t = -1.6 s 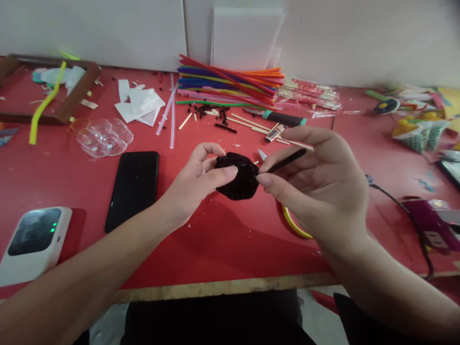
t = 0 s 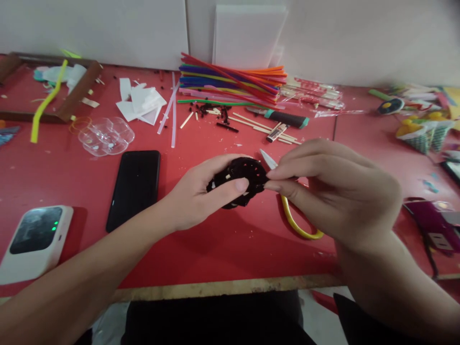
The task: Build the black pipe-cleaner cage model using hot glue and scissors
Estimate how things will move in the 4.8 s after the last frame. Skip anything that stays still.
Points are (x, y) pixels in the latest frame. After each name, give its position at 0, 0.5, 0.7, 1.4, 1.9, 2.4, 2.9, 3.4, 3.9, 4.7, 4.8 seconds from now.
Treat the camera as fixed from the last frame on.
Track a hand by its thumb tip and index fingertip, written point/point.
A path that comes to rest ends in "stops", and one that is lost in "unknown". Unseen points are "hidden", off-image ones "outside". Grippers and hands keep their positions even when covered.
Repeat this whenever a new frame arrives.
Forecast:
black pipe-cleaner cage model: (238, 182) (239, 192) (240, 199) (238, 194) (235, 202) (233, 209) (241, 173) (245, 175) (244, 177) (245, 172) (245, 173)
left hand: (251, 180)/(259, 165) (250, 184)/(258, 173) (256, 191)/(261, 190) (249, 185)/(257, 180) (250, 174)/(249, 188) (250, 174)/(251, 200) (246, 200)/(252, 152) (249, 202)/(261, 153) (250, 201)/(260, 153) (248, 197)/(242, 143) (246, 191)/(240, 148)
right hand: (267, 180)/(268, 182) (271, 189)/(259, 198) (266, 198)/(260, 208) (271, 193)/(265, 196) (276, 193)/(261, 206) (275, 197)/(262, 213) (269, 181)/(283, 166) (274, 172)/(294, 150) (272, 177)/(281, 160) (266, 170)/(277, 164) (261, 169)/(274, 162)

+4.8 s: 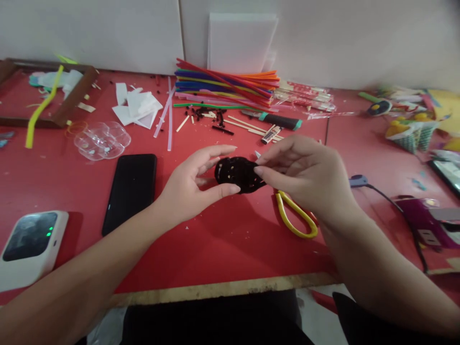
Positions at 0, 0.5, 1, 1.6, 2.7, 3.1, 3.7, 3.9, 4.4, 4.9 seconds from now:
black pipe-cleaner cage model: (239, 174) (240, 186) (240, 186) (240, 186) (240, 186) (239, 186) (223, 175) stops
left hand: (240, 192)/(234, 151) (221, 154)/(217, 155) (222, 160)/(219, 161) (224, 168)/(217, 166) (207, 153)/(213, 154) (249, 209)/(239, 154) (238, 186)/(229, 159) (231, 190)/(231, 152) (238, 184)/(230, 156) (232, 180)/(231, 164)
right hand: (254, 171)/(266, 164) (246, 171)/(256, 159) (286, 136)/(275, 141) (293, 150)/(284, 144) (272, 147)/(278, 138) (258, 215)/(265, 217) (250, 171)/(255, 168) (255, 168)/(258, 153) (249, 178)/(244, 181) (247, 173)/(238, 174)

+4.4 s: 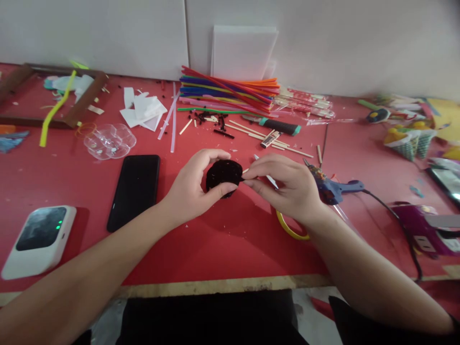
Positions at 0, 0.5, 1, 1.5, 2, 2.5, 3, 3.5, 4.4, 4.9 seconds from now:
left hand: (236, 185)/(229, 159) (230, 182)/(229, 167) (228, 182)/(232, 178) (229, 182)/(231, 182) (229, 182)/(232, 182) (230, 183)/(231, 184) (230, 183)/(231, 184) (228, 182)/(233, 181) (241, 193)/(234, 163) (234, 190)/(237, 165)
right hand: (246, 180)/(242, 183) (245, 175)/(236, 176) (247, 176)/(238, 178) (249, 176)/(239, 181) (245, 177)/(238, 184) (242, 177)/(241, 187) (243, 178)/(245, 185) (251, 173)/(243, 178) (244, 182)/(244, 189) (245, 183)/(248, 196)

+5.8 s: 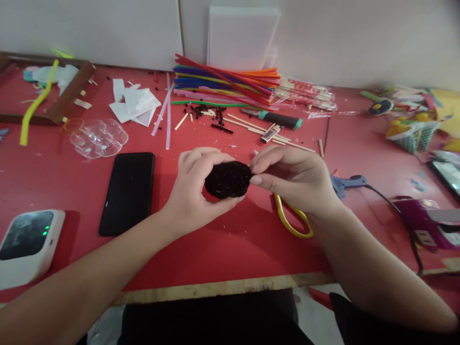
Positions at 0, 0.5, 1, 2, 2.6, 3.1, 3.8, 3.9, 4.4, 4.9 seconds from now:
black pipe-cleaner cage model: (229, 180) (234, 184) (235, 192) (234, 193) (229, 197) (226, 203) (230, 207) stops
scissors with yellow and red handles: (279, 199) (279, 199) (279, 199) (279, 199) (302, 205) (313, 236) (308, 234) (308, 233) (306, 228) (303, 226)
left hand: (239, 192)/(232, 166) (236, 205)/(244, 161) (249, 214)/(238, 177) (252, 212)/(249, 170) (245, 219)/(246, 176) (230, 221)/(250, 184) (231, 225)/(258, 194) (232, 224)/(259, 191) (245, 235)/(264, 188) (244, 223)/(262, 187)
right hand: (248, 180)/(254, 175) (247, 172)/(252, 154) (244, 177)/(240, 162) unknown

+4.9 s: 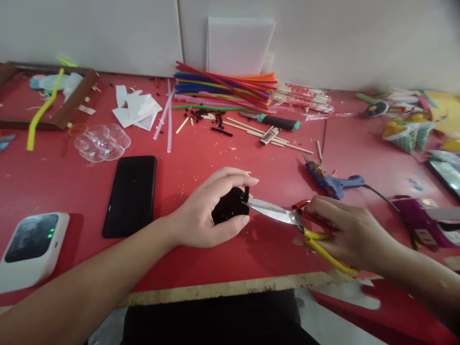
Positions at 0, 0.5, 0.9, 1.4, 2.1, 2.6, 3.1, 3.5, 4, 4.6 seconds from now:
black pipe-cleaner cage model: (230, 206) (230, 206) (229, 205) (232, 209) (225, 200) (225, 198) (227, 199) (250, 162) (259, 159) (292, 148)
scissors with yellow and red handles: (302, 225) (302, 224) (307, 223) (326, 215) stops
short black pipe-cleaner offcut: (247, 194) (247, 193) (248, 188) (246, 181) (233, 169) (236, 170) (239, 171) (223, 175) (211, 178) (229, 154)
left hand: (244, 223)/(261, 187) (242, 223)/(262, 188) (241, 223)/(261, 183) (246, 230)/(260, 171) (242, 209)/(231, 155) (239, 204)/(238, 157) (235, 206)/(244, 158) (210, 158)/(210, 153) (224, 252)/(195, 195) (230, 163)/(232, 144)
right hand: (294, 231)/(308, 223) (305, 220)/(313, 230) (297, 216)/(313, 225) (291, 211)/(286, 205) (235, 214)/(235, 188) (236, 204)/(239, 187) (238, 203)/(243, 189) (275, 164)/(277, 161) (281, 164)/(283, 163) (313, 158)/(319, 157)

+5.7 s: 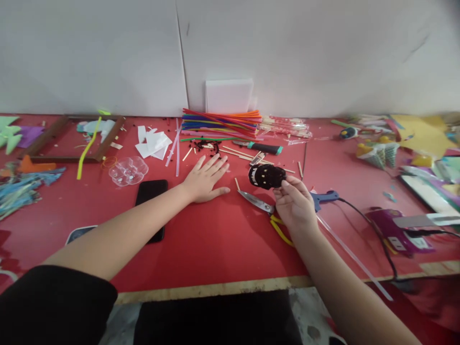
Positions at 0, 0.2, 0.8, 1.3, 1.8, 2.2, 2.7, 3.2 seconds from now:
black pipe-cleaner cage model: (267, 176) (268, 176) (270, 174) (248, 182) (215, 203) stops
left hand: (231, 192)/(232, 170) (235, 198)/(242, 179) (236, 208)/(239, 179) (246, 174)/(246, 155) (219, 199)/(223, 192) (218, 201)/(218, 195) (218, 203)/(222, 202) (218, 204)/(221, 204)
right hand: (281, 182)/(287, 179) (282, 184)/(288, 181) (281, 182)/(287, 179) (260, 185)/(266, 177) (225, 201)/(220, 195) (227, 205)/(227, 198) (228, 205)/(225, 206) (229, 204)/(222, 206)

